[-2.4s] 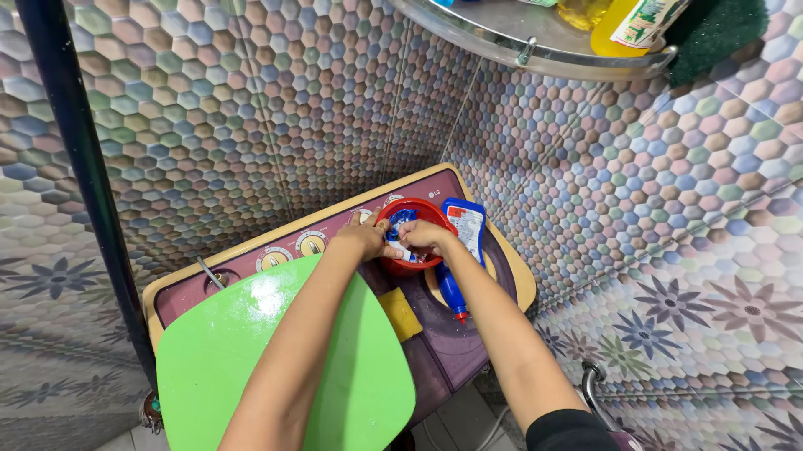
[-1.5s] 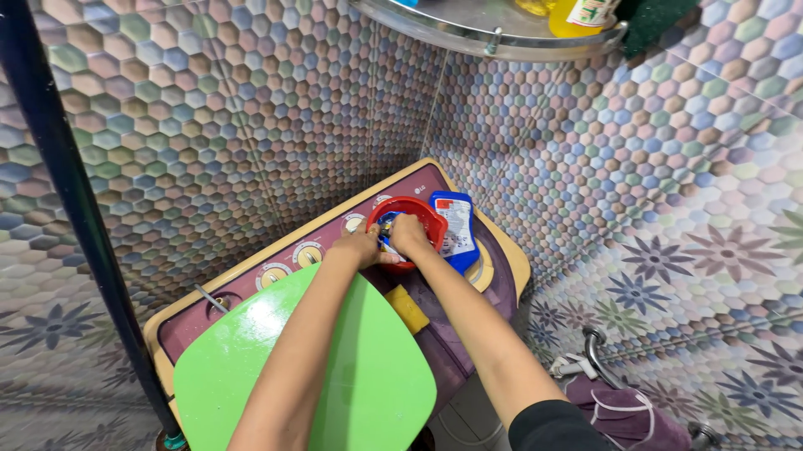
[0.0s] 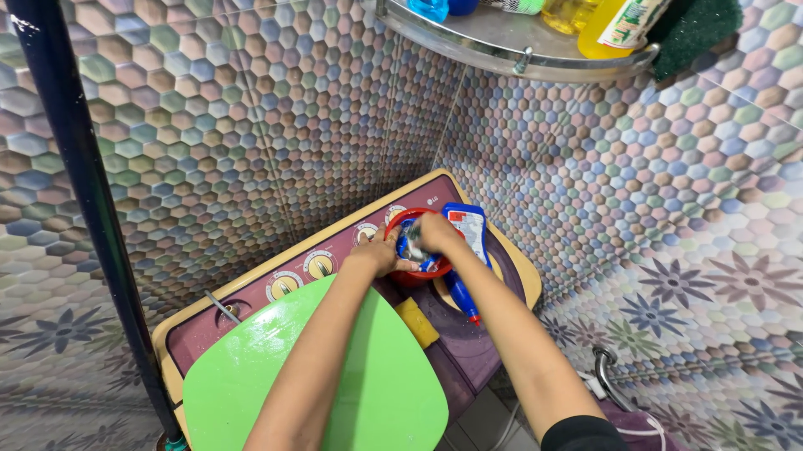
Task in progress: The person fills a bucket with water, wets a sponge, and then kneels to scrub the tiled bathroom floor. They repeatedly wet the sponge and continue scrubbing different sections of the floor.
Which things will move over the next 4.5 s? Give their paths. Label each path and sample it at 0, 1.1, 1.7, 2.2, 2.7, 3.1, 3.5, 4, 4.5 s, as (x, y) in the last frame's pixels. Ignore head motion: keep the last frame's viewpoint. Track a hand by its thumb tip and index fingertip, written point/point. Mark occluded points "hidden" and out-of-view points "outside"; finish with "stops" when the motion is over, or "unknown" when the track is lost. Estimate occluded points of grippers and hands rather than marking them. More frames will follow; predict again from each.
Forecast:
green scouring sponge: (413, 236) (414, 212) (346, 183) outside hidden hidden hidden hidden hidden
red tub with detergent packet: (418, 244) (425, 264) (425, 264) (425, 264) hidden hidden hidden hidden hidden
left hand: (418, 272)/(397, 227) (408, 265)/(367, 218) (298, 290)/(249, 268) outside unknown
right hand: (415, 247)/(416, 233) (416, 229)/(422, 203) (344, 186)/(339, 177) outside unknown

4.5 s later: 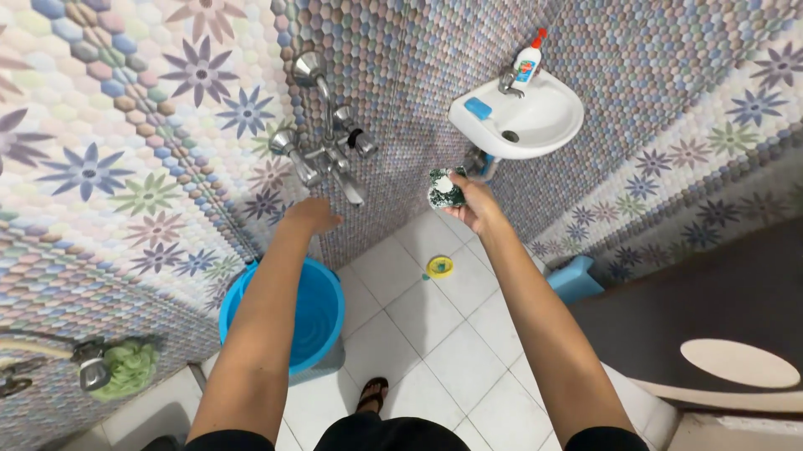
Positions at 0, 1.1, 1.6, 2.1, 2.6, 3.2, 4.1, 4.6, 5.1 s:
green scouring sponge: (445, 188) (265, 198) (95, 278) (85, 303) (29, 323) (177, 226) (388, 98) (388, 102) (382, 110)
chrome tap knob with black band: (364, 143) (364, 143) (364, 143) (364, 143) (364, 143) (364, 143) (364, 143) (348, 149) (358, 142)
left hand: (341, 221)/(323, 213) (228, 309)/(213, 313) (71, 440)/outside outside outside (156, 336)/(103, 330) (371, 153)/(347, 159) (353, 150)/(332, 164) (361, 139)/(342, 157)
right hand: (453, 173)/(445, 178) (273, 202)/(255, 192) (108, 277)/(82, 273) (100, 296)/(70, 298) (45, 321)/(9, 317) (190, 226)/(162, 215) (395, 91)/(383, 93) (393, 94)/(382, 97) (390, 101)/(378, 104)

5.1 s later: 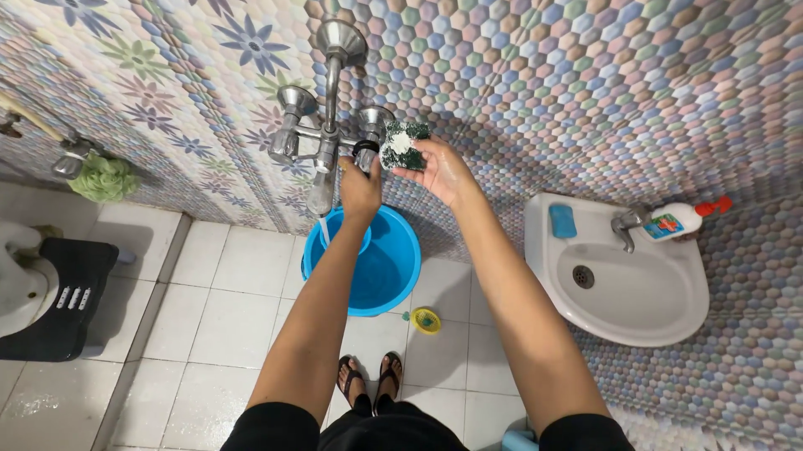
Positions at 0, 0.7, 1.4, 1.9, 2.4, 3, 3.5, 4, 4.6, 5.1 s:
green scouring sponge: (404, 145) (381, 147) (357, 176) (399, 209) (434, 251) (480, 314) (465, 374) (449, 356) (435, 342) (423, 347)
left hand: (376, 157)/(352, 159) (364, 157)/(371, 173) (338, 230)/(334, 239) (329, 254)/(318, 255) (356, 307)/(341, 305) (385, 336)/(373, 330) (381, 372)/(372, 363) (392, 344)/(386, 332) (401, 324)/(403, 313) (405, 324)/(397, 314)
right hand: (416, 142)/(407, 137) (394, 147)/(386, 141) (354, 178)/(352, 171) (397, 208)/(394, 200) (437, 248)/(431, 245) (483, 292)/(478, 298) (458, 354)/(458, 354) (444, 342)/(448, 341) (433, 329)/(439, 326) (419, 334)/(427, 328)

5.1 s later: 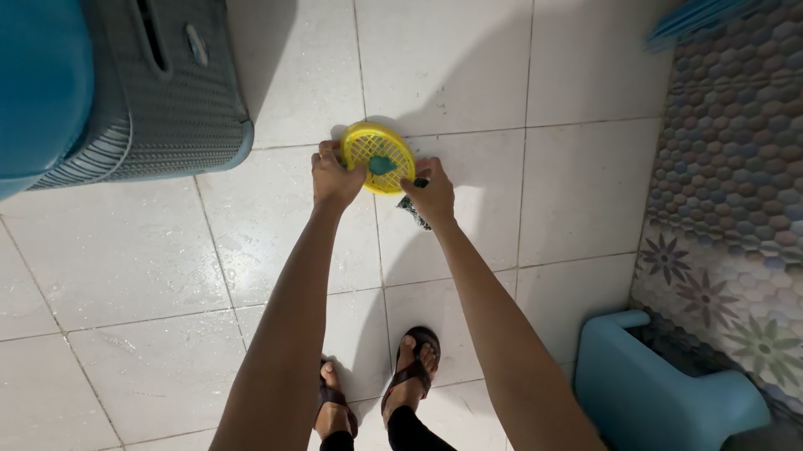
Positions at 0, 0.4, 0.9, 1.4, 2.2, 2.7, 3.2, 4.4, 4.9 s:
green scouring sponge: (414, 208) (398, 233) (390, 298) hidden hidden hidden hidden hidden hidden
yellow soap dish: (378, 159) (367, 186) (340, 241) hidden hidden hidden hidden hidden hidden
small green soap piece: (333, 168) (325, 174) (274, 247) hidden hidden hidden hidden hidden hidden
left hand: (361, 166)/(337, 145) (355, 171)/(327, 172) (294, 229)/(290, 210) unknown
right hand: (400, 182)/(417, 164) (384, 209)/(400, 177) (374, 257)/(387, 214) unknown

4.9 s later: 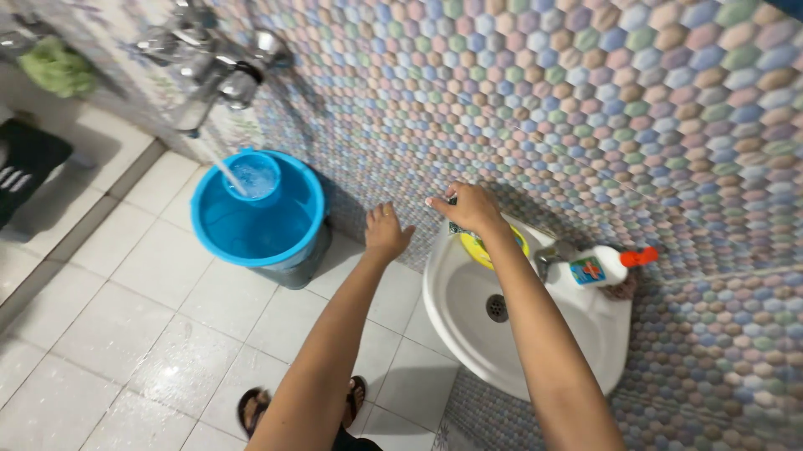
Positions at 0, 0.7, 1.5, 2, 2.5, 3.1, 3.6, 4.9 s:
green scouring sponge: (453, 218) (324, 199) (318, 200) (324, 202) (299, 201) (184, 255) (91, 353) outside
blue plastic mug: (251, 177) (251, 177) (251, 177) (255, 173) (203, 165) (29, 278) outside outside
left hand: (414, 230)/(388, 202) (258, 218)/(249, 212) (256, 209)/(252, 216) (256, 202)/(253, 203) (215, 199)/(215, 195) (56, 300)/(55, 297) outside outside
right hand: (431, 204)/(451, 197) (314, 183)/(309, 180) (319, 193)/(319, 189) (323, 195)/(324, 192) (299, 195)/(297, 191) (173, 246)/(172, 246) (80, 353)/(79, 350) outside

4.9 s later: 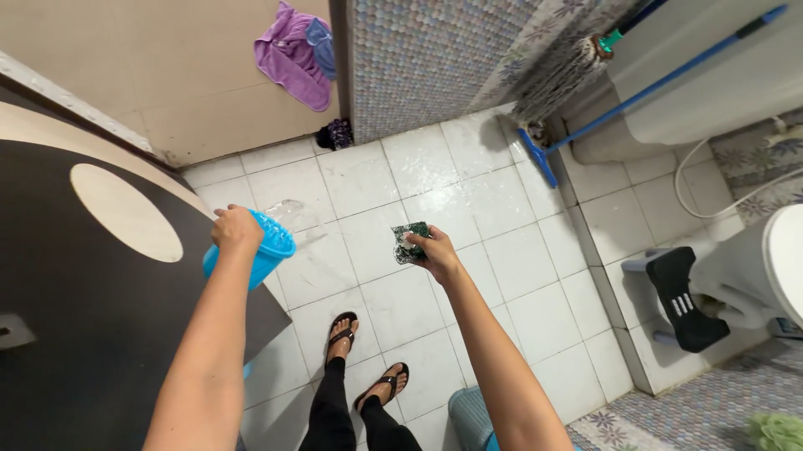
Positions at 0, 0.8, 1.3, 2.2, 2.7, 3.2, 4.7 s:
green scouring sponge: (410, 243) (384, 247) (457, 260) (500, 363) (523, 419) (518, 431) (542, 388)
blue plastic mug: (253, 249) (222, 235) (425, 213) (640, 409) outside outside outside
left hand: (249, 227)/(227, 206) (262, 220)/(260, 195) (457, 235)/(471, 212) (631, 405)/(642, 400) outside outside (585, 373)/(595, 368)
right hand: (409, 235)/(411, 232) (377, 245)/(384, 237) (452, 250)/(452, 245) (532, 357)/(534, 354) (535, 432)/(529, 424) (519, 430)/(525, 429) (548, 386)/(550, 380)

